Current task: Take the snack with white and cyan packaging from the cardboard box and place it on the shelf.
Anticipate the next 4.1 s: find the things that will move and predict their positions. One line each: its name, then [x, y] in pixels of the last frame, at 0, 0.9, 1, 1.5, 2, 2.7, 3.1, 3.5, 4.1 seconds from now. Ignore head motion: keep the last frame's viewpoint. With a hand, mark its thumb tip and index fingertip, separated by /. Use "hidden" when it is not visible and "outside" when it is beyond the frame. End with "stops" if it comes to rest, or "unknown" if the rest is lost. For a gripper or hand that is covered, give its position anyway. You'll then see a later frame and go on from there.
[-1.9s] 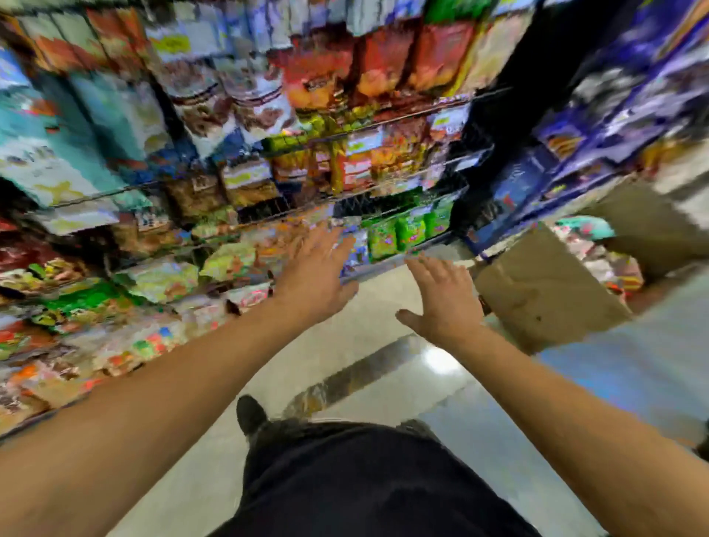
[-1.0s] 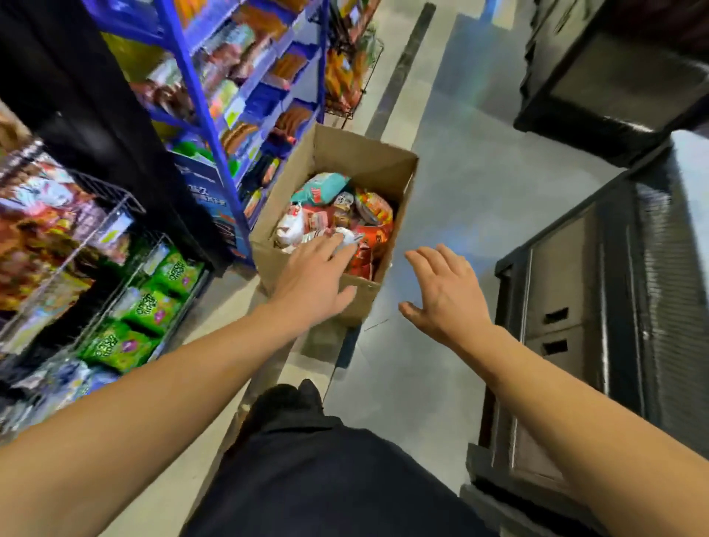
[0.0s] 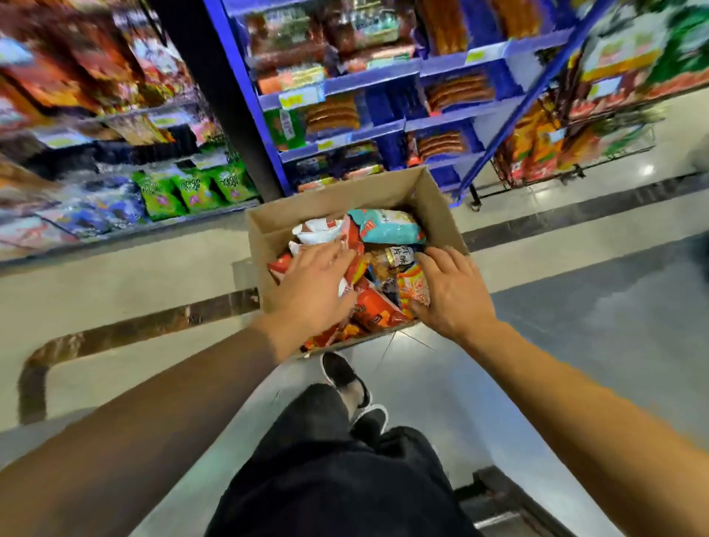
cyan shrimp snack bag: [387, 226] [387, 226] [387, 226] [375, 228] [375, 253] [365, 257] [375, 242] [377, 255] [381, 254]
white chocolate doughnut snack bag: [317, 266] [317, 266] [317, 266] [317, 266] [317, 266] [314, 269] [311, 272] [339, 280] [337, 279]
left hand: [354, 290]/[350, 248] [371, 244]/[353, 228] [369, 248]/[351, 233] [364, 252]/[344, 241] [362, 257]/[346, 244] [325, 274]/[316, 291] [307, 281]/[288, 283] [333, 261]/[314, 264] [333, 297]/[308, 285]
right hand: [406, 302]/[420, 254] [399, 237]/[391, 213] [395, 239]/[385, 215] [384, 242]/[372, 211] [386, 264]/[368, 234] [368, 270]/[371, 240] [373, 257]/[385, 220] [378, 269]/[382, 234] [378, 267]/[387, 236]

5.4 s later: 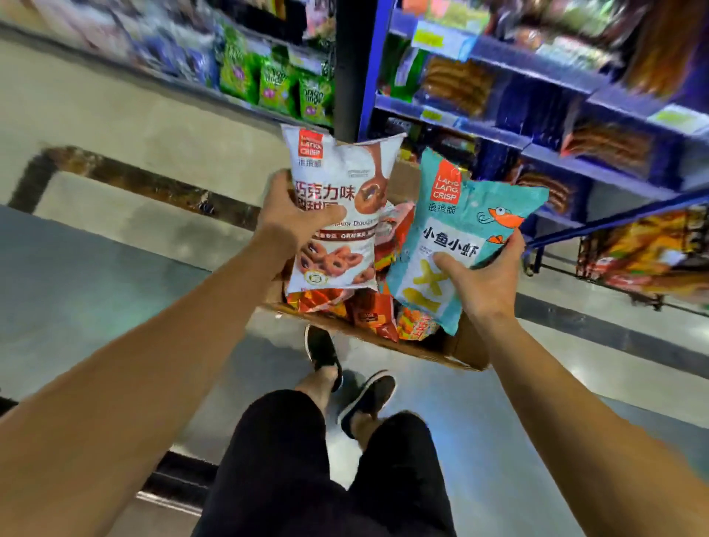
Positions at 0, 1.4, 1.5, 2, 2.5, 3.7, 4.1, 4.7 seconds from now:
cyan shrimp snack bag: [456, 238] hidden hidden outside outside outside outside outside
white chocolate doughnut snack bag: [337, 210] hidden outside outside outside outside outside outside

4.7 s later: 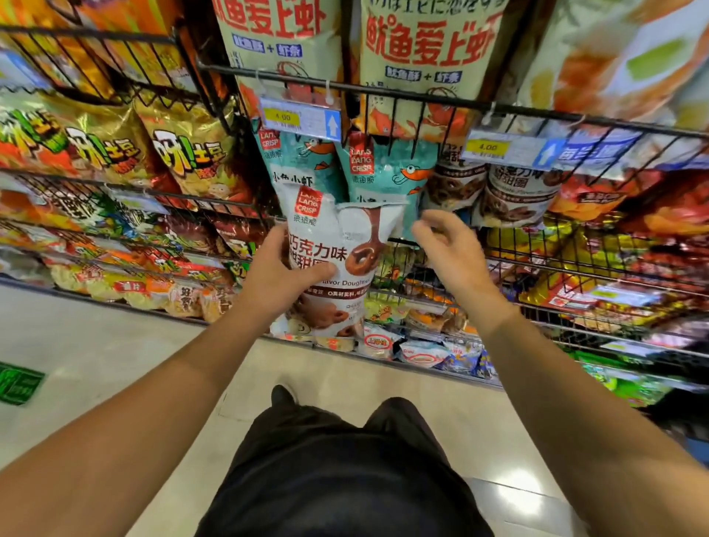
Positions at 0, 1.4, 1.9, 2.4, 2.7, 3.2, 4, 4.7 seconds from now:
white chocolate doughnut snack bag: [336, 264] [507, 211] [494, 204] [487, 200] [492, 203] [493, 203] [474, 201] [490, 214]
left hand: [337, 268]/[309, 230] [407, 289]/[402, 235] [404, 289]/[402, 235] [404, 291]/[402, 235] [402, 291]/[400, 236] [403, 294]/[402, 236] [403, 268]/[388, 219] [413, 277]/[393, 218]
right hand: [409, 222]/[422, 208] [491, 238]/[535, 198] [492, 201]/[522, 194] [462, 226]/[494, 217] [474, 227]/[504, 215] [474, 219]/[508, 206] [449, 231]/[487, 223] [482, 331]/[520, 264]

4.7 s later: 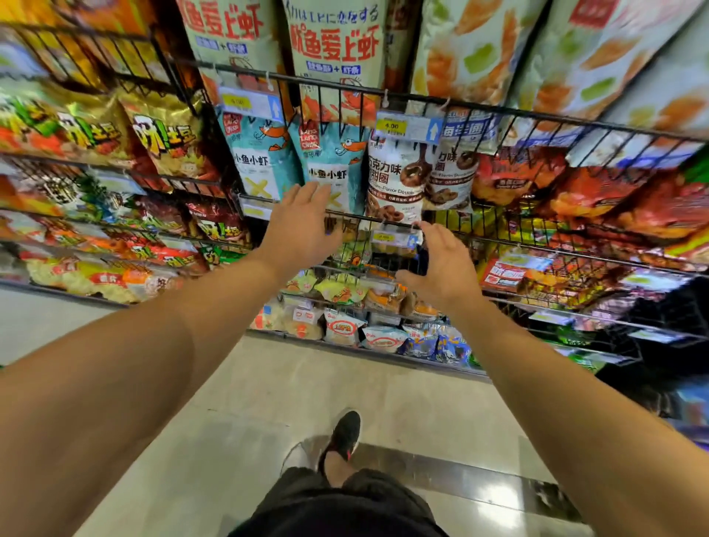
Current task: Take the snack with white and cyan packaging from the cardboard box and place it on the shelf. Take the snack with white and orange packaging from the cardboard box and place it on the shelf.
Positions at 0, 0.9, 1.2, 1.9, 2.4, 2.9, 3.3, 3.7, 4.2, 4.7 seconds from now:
left hand: [340, 225]/[325, 180] outside outside outside outside outside outside outside outside outside
right hand: [395, 270]/[426, 219] outside outside outside outside outside outside outside outside outside

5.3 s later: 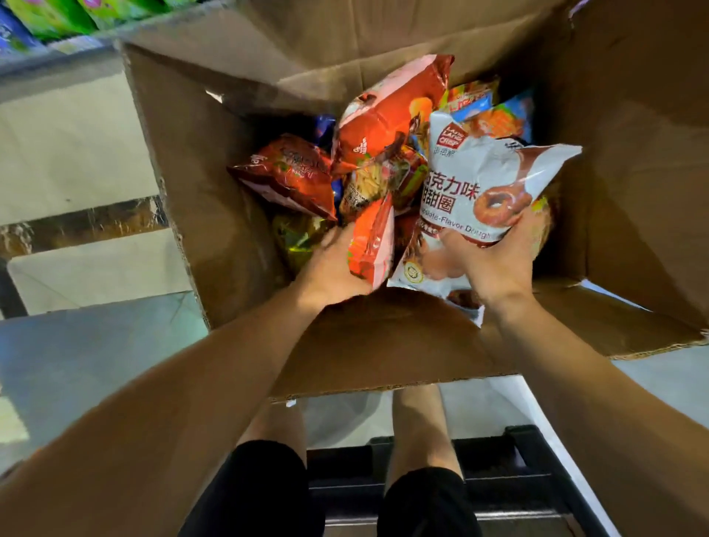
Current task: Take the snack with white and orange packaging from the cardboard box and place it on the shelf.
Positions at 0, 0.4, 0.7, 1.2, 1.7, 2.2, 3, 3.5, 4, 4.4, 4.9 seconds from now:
white chocolate doughnut snack bag: [476, 210] [530, 198] [573, 177] [578, 189] [599, 153] hidden hidden hidden hidden hidden hidden
orange tomato potato chip bag: [371, 244] [372, 248] [367, 217] [419, 190] [379, 168] outside hidden hidden hidden hidden hidden
left hand: [371, 286]/[352, 221] [372, 250]/[345, 218] [373, 216]/[349, 207] [425, 195]/[390, 141] [397, 149]/[346, 116] unknown
right hand: [440, 227]/[497, 199] [488, 219]/[562, 195] [518, 203]/[602, 180] [521, 209]/[595, 194] [523, 187]/[643, 144] unknown

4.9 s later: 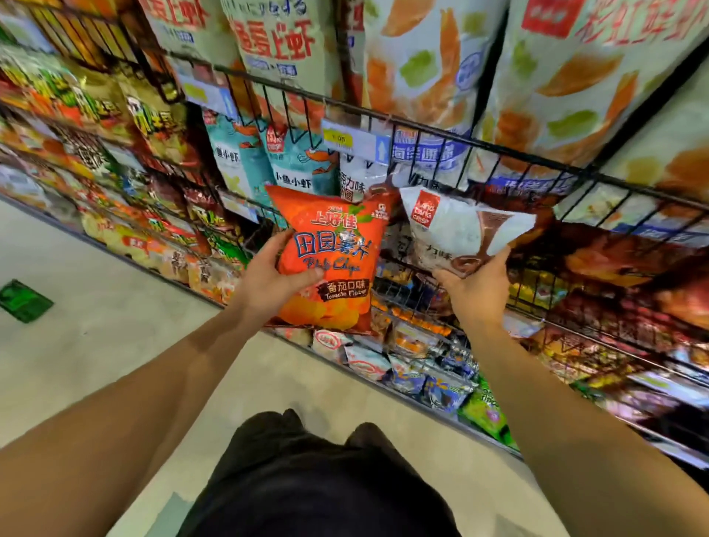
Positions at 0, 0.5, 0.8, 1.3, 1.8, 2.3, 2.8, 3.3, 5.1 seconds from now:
white chocolate doughnut snack bag: [460, 235] [455, 226] [453, 224] [437, 222] [451, 221] stops
orange tomato potato chip bag: [329, 260] [329, 255] [329, 254] [335, 248] [360, 291] [476, 321] [608, 313] [564, 272] [529, 229]
left hand: [324, 277]/[302, 237] [322, 270]/[300, 234] [322, 268]/[301, 230] [329, 261]/[300, 225] [352, 318]/[321, 269] [451, 353]/[428, 280] [460, 331]/[449, 274] [470, 302]/[461, 251] [468, 279]/[457, 240]
right hand: [434, 266]/[503, 238] [440, 236]/[469, 235] [440, 237]/[466, 234] [422, 243]/[452, 235] [434, 270]/[459, 247] [486, 334]/[514, 308] [586, 346]/[667, 325] [555, 299]/[596, 273] [522, 249]/[531, 266]

